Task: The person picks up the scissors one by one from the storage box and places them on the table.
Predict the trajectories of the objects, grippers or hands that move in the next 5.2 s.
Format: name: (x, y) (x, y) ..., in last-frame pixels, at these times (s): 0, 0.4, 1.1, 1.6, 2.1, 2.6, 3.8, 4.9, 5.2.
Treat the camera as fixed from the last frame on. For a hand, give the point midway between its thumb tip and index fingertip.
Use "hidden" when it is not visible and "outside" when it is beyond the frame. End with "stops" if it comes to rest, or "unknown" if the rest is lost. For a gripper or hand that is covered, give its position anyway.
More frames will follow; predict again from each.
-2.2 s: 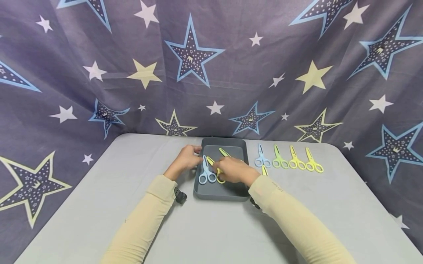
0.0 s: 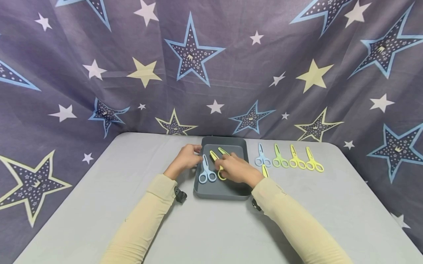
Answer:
yellow scissors: (218, 163) (220, 158) (223, 158) (234, 155) (250, 156) (261, 158) (285, 178) (287, 181) (287, 181)
right hand: (214, 171) (216, 168) (219, 167) (228, 165) (245, 165) (255, 168) (276, 183) stops

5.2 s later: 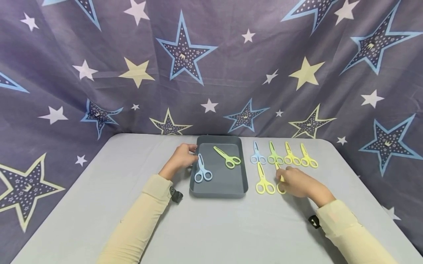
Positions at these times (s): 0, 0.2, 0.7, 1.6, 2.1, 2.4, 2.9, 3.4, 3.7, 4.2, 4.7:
right hand: (272, 181) (270, 177) (257, 169) (228, 156) (216, 163) (211, 167) (207, 176) (207, 181) (207, 182) (209, 176) (210, 179)

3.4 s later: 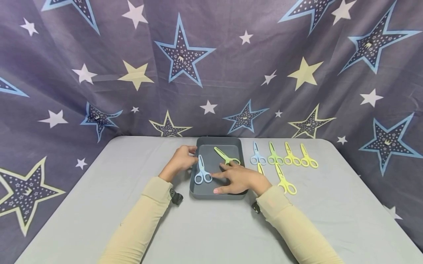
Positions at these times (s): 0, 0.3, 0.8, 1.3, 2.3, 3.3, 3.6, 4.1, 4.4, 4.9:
green scissors: (227, 158) (227, 159) (226, 158) (221, 160) (218, 161) (221, 160) stops

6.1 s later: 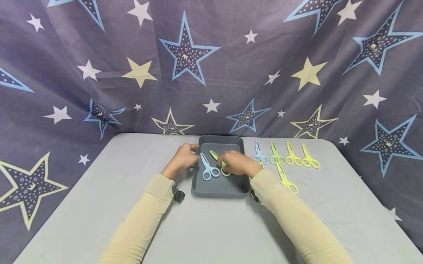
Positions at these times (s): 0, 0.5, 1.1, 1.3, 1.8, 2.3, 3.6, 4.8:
green scissors: (221, 161) (220, 162) (220, 162) (219, 162) (220, 158) (221, 156) (235, 158) (271, 159)
right hand: (216, 167) (215, 170) (215, 170) (215, 170) (215, 167) (218, 166) (231, 168) (265, 167)

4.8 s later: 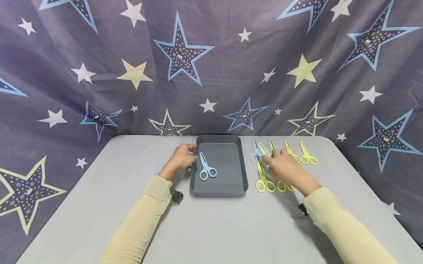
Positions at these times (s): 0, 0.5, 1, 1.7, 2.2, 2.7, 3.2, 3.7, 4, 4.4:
green scissors: (268, 157) (278, 160) (292, 167) (298, 177) (298, 177) (298, 177) stops
right hand: (263, 166) (272, 169) (282, 173) (290, 181) (289, 183) (287, 180) (277, 169) (256, 163) (241, 160) (224, 161)

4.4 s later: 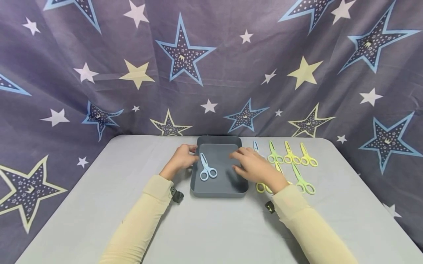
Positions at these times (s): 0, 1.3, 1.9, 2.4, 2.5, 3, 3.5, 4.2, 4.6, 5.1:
blue scissors: (206, 168) (206, 167) (212, 166) (217, 166) stops
right hand: (225, 161) (200, 177) (205, 175) (209, 177) (209, 177) (212, 173) (208, 170) (209, 171) (209, 171) (211, 174)

